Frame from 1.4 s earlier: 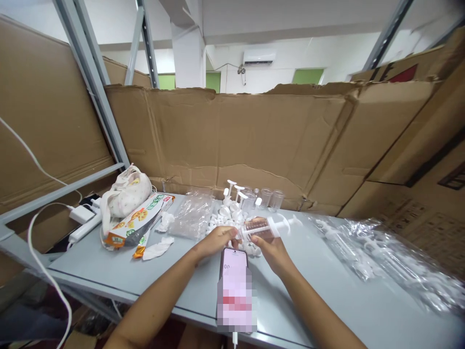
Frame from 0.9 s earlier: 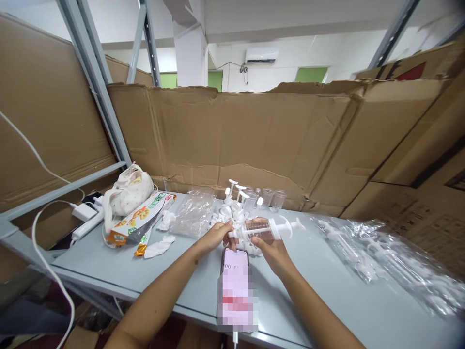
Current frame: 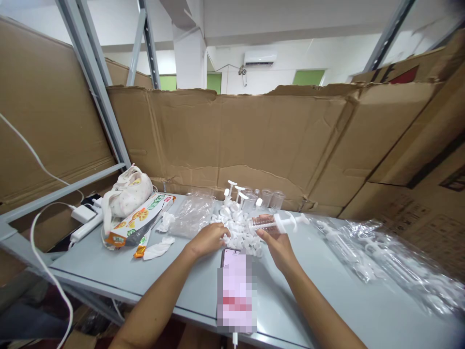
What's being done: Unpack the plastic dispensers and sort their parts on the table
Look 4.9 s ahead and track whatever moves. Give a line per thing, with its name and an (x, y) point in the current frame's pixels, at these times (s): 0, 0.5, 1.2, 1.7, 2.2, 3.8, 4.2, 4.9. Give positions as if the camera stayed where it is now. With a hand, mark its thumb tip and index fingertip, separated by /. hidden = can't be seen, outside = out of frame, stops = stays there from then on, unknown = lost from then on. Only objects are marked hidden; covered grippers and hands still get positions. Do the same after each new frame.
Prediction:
clear dispenser barrel: (264, 224) (270, 225) (247, 235) (252, 230) (303, 212) (312, 211) (298, 213) (303, 209)
white dispenser plunger: (289, 222) (291, 218) (240, 225) (230, 215) (218, 199) (264, 199) stops
left hand: (222, 242)/(230, 239) (233, 232)/(235, 226) (239, 236)/(241, 224) (227, 215)/(231, 211) (215, 193)/(217, 186) (291, 210)/(272, 191) (282, 253)/(285, 234) (232, 229)/(237, 223)
right hand: (258, 230)/(260, 219) (261, 229)/(260, 221) (247, 245)/(240, 227) (254, 239)/(254, 222) (293, 216)/(299, 202) (302, 219)/(310, 207) (292, 222)/(299, 212) (288, 217)/(286, 211)

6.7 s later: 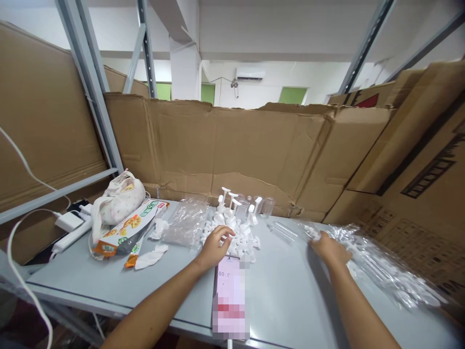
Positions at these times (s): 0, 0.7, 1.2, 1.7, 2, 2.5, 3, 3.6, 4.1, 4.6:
clear dispenser barrel: (283, 232) (276, 225) (266, 210) (264, 210) (264, 210) (264, 210) hidden hidden hidden hidden
clear plastic bag: (320, 238) (320, 238) (320, 238) (321, 244) (294, 203) (224, 231) (227, 212) (256, 222) (261, 224) (270, 221)
clear dispenser barrel: hidden hidden hidden hidden hidden hidden (245, 208) (264, 217) (264, 218) (268, 223)
left hand: (230, 238)/(235, 237) (229, 237)/(235, 238) (229, 238)/(235, 238) (230, 238)/(236, 239) (237, 242)/(241, 234) (218, 220)/(229, 216) (207, 215)/(217, 210) (221, 225)/(220, 211) (223, 229)/(225, 223) (211, 218)/(212, 214)
right hand: (310, 238)/(319, 234) (277, 228)/(280, 220) (262, 219)/(269, 213) (313, 236)/(313, 231) (301, 215)/(306, 199) (238, 236)/(224, 219) (244, 240)/(242, 220) (262, 225)/(255, 219) (265, 225)/(261, 219) (276, 220)/(272, 216)

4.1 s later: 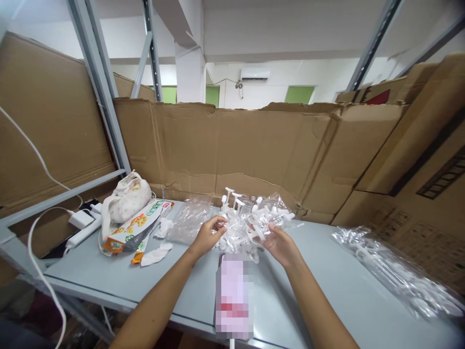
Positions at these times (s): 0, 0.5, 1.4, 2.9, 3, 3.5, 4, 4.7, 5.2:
clear plastic bag: (258, 220) (266, 217) (281, 215) (287, 213) (288, 214) (286, 211) (278, 206) (285, 204) (304, 205)
white dispenser plunger: (238, 224) (234, 218) (237, 220) (188, 243) (195, 239) hidden hidden hidden hidden
clear dispenser barrel: (267, 218) (271, 223) (275, 224) (275, 226) (276, 227) (270, 229) hidden hidden hidden
left hand: (226, 229)/(228, 223) (214, 217)/(215, 213) (223, 223)/(223, 218) (176, 260)/(185, 245) (193, 259)/(201, 246) (239, 227)/(237, 227) (233, 227)/(227, 227) (231, 228)/(231, 221) (228, 220)/(231, 217)
right hand: (268, 224)/(264, 219) (279, 221)/(276, 217) (284, 219)/(285, 219) (286, 218)/(285, 212) (286, 219)/(285, 212) (282, 219)/(279, 211) (265, 226)/(267, 210) (273, 221)/(274, 211) (295, 218)/(294, 207)

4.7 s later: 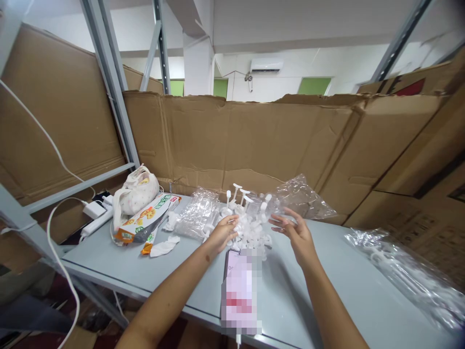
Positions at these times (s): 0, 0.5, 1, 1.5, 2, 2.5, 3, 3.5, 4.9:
clear plastic bag: (298, 202) (320, 204) (252, 287) (247, 274) (239, 262) (255, 218) (266, 203) (278, 197) (225, 181)
left hand: (239, 224)/(239, 218) (236, 216)/(239, 213) (233, 213)/(233, 216) (237, 217)/(237, 221) (240, 220)/(237, 225) (239, 221)/(237, 225) (241, 222)/(239, 226) (241, 263)/(253, 219) (206, 200)/(206, 195)
right hand: (284, 219)/(285, 209) (308, 217)/(307, 206) (256, 255)/(244, 251) (265, 225)/(264, 229) (266, 225)/(267, 232) (268, 224)/(261, 224) (269, 224)/(264, 219) (270, 225)/(264, 222) (266, 224)/(259, 220)

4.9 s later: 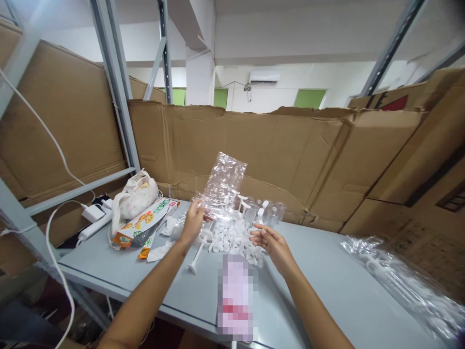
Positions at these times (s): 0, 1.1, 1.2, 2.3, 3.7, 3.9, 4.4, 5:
clear plastic bag: (222, 187) (196, 216) stops
white dispenser plunger: (199, 252) (199, 252) (199, 252) (204, 250) (221, 269) (237, 273) (278, 234) (290, 228)
clear dispenser barrel: hidden hidden hidden hidden (243, 231) (259, 240) (264, 236) (264, 234)
left hand: (204, 205)/(205, 200) (214, 240)/(203, 228) (212, 236)/(205, 233) (206, 226)/(209, 227) (231, 258)/(232, 254) (237, 255)/(241, 247) (226, 246)/(225, 248) (252, 243)/(250, 239)
right hand: (262, 229)/(255, 225) (258, 233)/(251, 232) (258, 233)/(252, 232) (254, 236)/(249, 235) (251, 243)/(252, 227) (259, 242)/(260, 226) (255, 237)/(258, 228) (258, 235)/(256, 237)

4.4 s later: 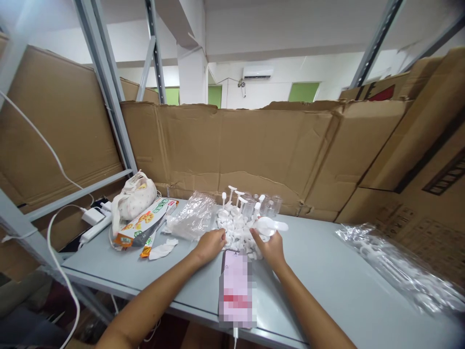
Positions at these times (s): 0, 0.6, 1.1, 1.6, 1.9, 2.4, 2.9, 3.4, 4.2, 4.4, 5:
white dispenser plunger: (273, 226) (285, 219) (273, 216) (278, 218) (279, 219) (277, 220) (287, 224) (265, 211) (233, 223) (234, 221) (223, 208)
clear dispenser barrel: (261, 229) (260, 227) (255, 228) (256, 226) (256, 227) (255, 228) (262, 227) (254, 229) (242, 237) (246, 235) (259, 226)
small white nozzle: hidden (244, 232) (238, 237) (236, 231) (238, 233) (234, 231) (232, 234) hidden hidden hidden hidden
left hand: (225, 241)/(225, 243) (249, 236)/(248, 233) (246, 240)/(239, 247) (244, 235)/(240, 234) (239, 229)/(241, 238) (241, 233)/(239, 231) (232, 223)/(234, 239) (237, 227)/(237, 219) (240, 233)/(242, 220) (238, 232)/(237, 214) (212, 201)/(215, 201)
right hand: (252, 230)/(255, 221) (255, 228)/(254, 230) (249, 231)/(250, 232) (250, 230)/(249, 230) (249, 232)/(249, 233) (249, 232)/(247, 227) (254, 232)/(255, 221) (250, 234)/(247, 228) (236, 244)/(238, 225) (238, 242)/(240, 225) (257, 231)/(259, 217)

